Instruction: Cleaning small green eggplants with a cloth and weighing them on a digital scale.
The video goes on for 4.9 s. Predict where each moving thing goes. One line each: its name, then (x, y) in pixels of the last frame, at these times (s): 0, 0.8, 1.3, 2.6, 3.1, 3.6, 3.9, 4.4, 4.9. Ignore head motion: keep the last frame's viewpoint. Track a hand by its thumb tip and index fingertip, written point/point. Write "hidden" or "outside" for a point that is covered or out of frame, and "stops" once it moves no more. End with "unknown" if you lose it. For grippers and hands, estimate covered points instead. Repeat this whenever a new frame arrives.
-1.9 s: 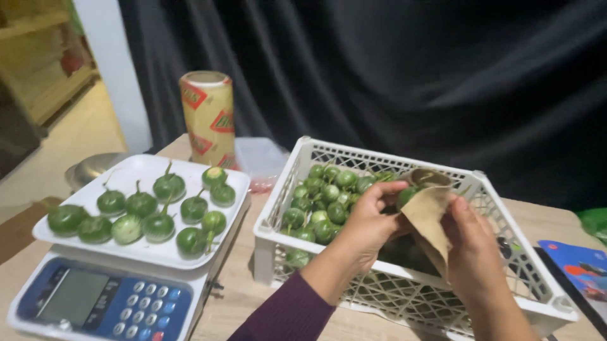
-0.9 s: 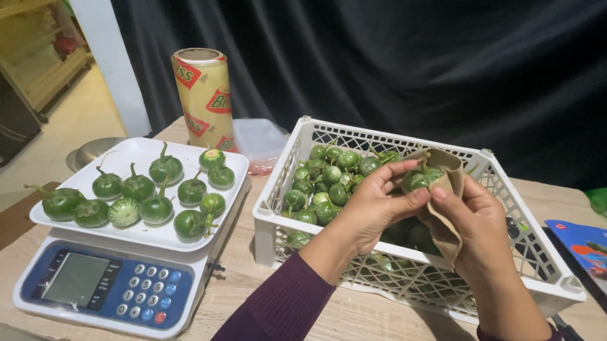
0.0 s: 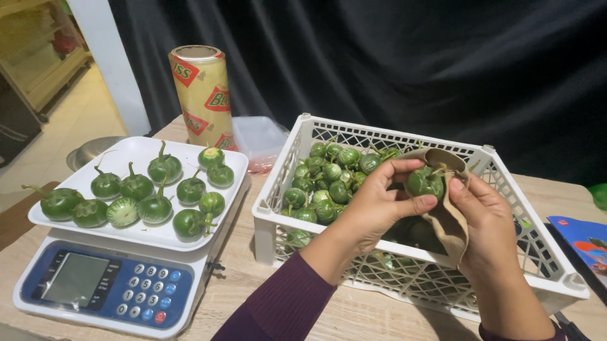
left hand: (434, 202)/(422, 166) (435, 202)/(418, 173) (420, 177)/(413, 172) (436, 201)/(420, 169) (432, 196)/(418, 169) (421, 180)/(421, 164) (430, 188)/(425, 164) (425, 195)/(421, 158) (432, 194)/(422, 160)
right hand: (448, 183)/(439, 170) (446, 185)/(439, 174) (431, 192)/(433, 174) (446, 177)/(434, 171) (453, 178)/(437, 171) (452, 179)/(448, 167) stops

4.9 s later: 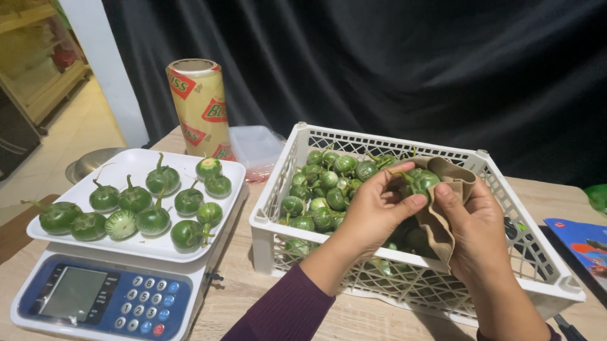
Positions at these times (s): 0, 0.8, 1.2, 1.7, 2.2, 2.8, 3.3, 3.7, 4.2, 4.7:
tan cloth: (438, 214) (435, 215) (438, 194) (439, 216) (443, 220) (438, 220) (437, 218) (440, 220) (438, 217) (445, 221)
left hand: (423, 199)/(414, 166) (415, 198)/(412, 170) (414, 186)/(416, 172) (432, 211)/(418, 176) (427, 206)/(422, 168) (428, 212)/(424, 170) (422, 194)/(415, 170) (424, 198)/(423, 172) (432, 211)/(416, 174) (431, 208)/(423, 176)
right hand: (438, 186)/(438, 170) (434, 191)/(437, 178) (424, 198)/(432, 173) (431, 189)/(434, 179) (445, 188)/(445, 178) (437, 188)/(439, 177) (440, 191)/(446, 181) (444, 186)/(447, 173) (427, 191)/(433, 173) (453, 181)/(449, 176)

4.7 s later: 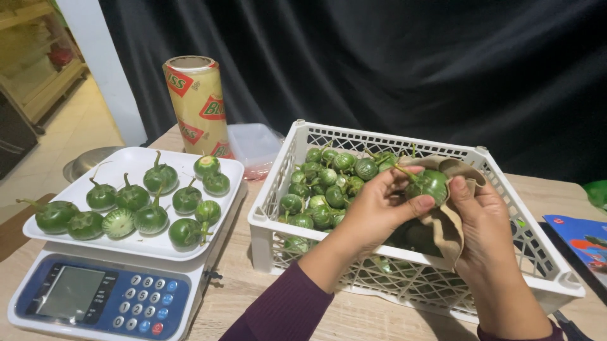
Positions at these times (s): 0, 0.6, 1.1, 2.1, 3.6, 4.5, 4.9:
tan cloth: (447, 218) (451, 208) (441, 214) (439, 216) (439, 218) (439, 221) (446, 199)
small green eggplant: (428, 187) (420, 188) (419, 183) (421, 184) (419, 190) (421, 187) (413, 185)
left hand: (432, 204)/(425, 172) (428, 209)/(414, 171) (428, 204)/(417, 164) (432, 207)/(422, 168) (425, 202)/(408, 170) (422, 205)/(413, 165) (424, 191)/(416, 176)
right hand: (455, 178)/(450, 172) (473, 171)/(437, 164) (444, 181)/(429, 170) (426, 192)/(421, 172) (441, 186)/(435, 177) (440, 186)/(443, 182) (426, 192)/(436, 182)

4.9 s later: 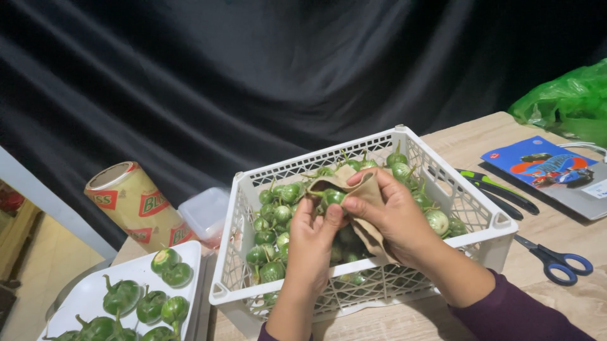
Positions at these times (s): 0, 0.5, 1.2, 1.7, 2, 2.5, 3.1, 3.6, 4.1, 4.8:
tan cloth: (365, 199) (370, 199) (371, 200) (375, 209) (369, 197) (372, 216) (373, 216) (370, 219) (374, 216) (370, 220)
small green eggplant: (333, 200) (338, 199) (344, 204) (346, 202) (339, 206) (342, 203) (347, 201) (340, 204) (347, 207) (341, 202)
left hand: (339, 204)/(335, 188) (356, 214)/(333, 182) (359, 221)/(344, 186) (355, 216)/(336, 190) (357, 214)/(341, 195) (350, 214)/(338, 186) (353, 217)/(333, 188) (355, 216)/(336, 190) (364, 222)/(343, 190) (340, 215)/(331, 191)
right hand: (345, 201)/(352, 187) (348, 197)/(357, 183) (349, 194)/(357, 187) (353, 188)/(352, 184) (347, 201)/(357, 187) (355, 191)/(361, 186) (361, 185)/(364, 182) (348, 196)/(356, 190) (354, 192)/(359, 189) (354, 191)/(354, 185)

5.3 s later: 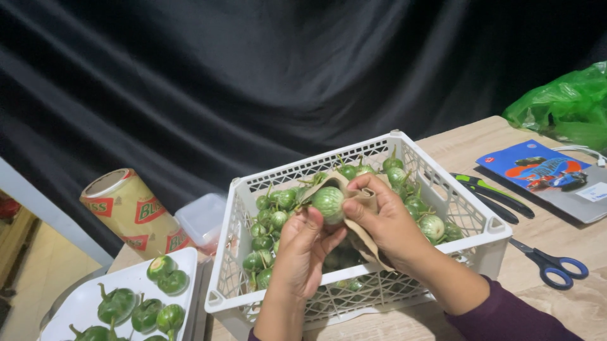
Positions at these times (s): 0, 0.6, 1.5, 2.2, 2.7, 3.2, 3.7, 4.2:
tan cloth: (361, 224) (373, 218) (353, 205) (355, 207) (364, 196) (367, 196) (360, 209) (349, 217)
small green eggplant: (328, 205) (335, 203) (41, 293) (58, 316) (68, 330) stops
left hand: (318, 210)/(333, 203) (332, 214)/(338, 196) (63, 293)/(21, 290) (97, 268)/(69, 259) (330, 211)/(318, 201) (328, 222)/(308, 195) (337, 218)/(328, 190) (329, 208)/(329, 189)
right hand: (343, 203)/(348, 195) (369, 183)/(370, 183) (355, 177)/(352, 195) (373, 174)/(362, 171) (385, 169)/(371, 166) (388, 165)/(377, 170) (369, 173)/(364, 175) (333, 201)/(342, 187)

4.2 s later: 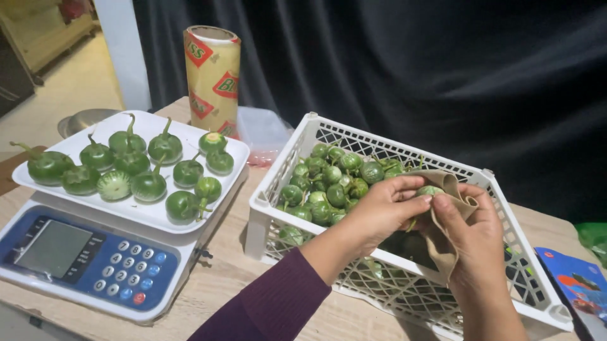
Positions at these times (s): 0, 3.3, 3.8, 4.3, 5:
tan cloth: (446, 220) (493, 246) (496, 247) (498, 249) (445, 208)
small green eggplant: (429, 194) (449, 205) (452, 207) (452, 211) (433, 209)
left hand: (430, 199)/(428, 183) (454, 212)/(448, 187) (456, 215)/(449, 188) (454, 217)/(461, 191) (432, 199)/(413, 176)

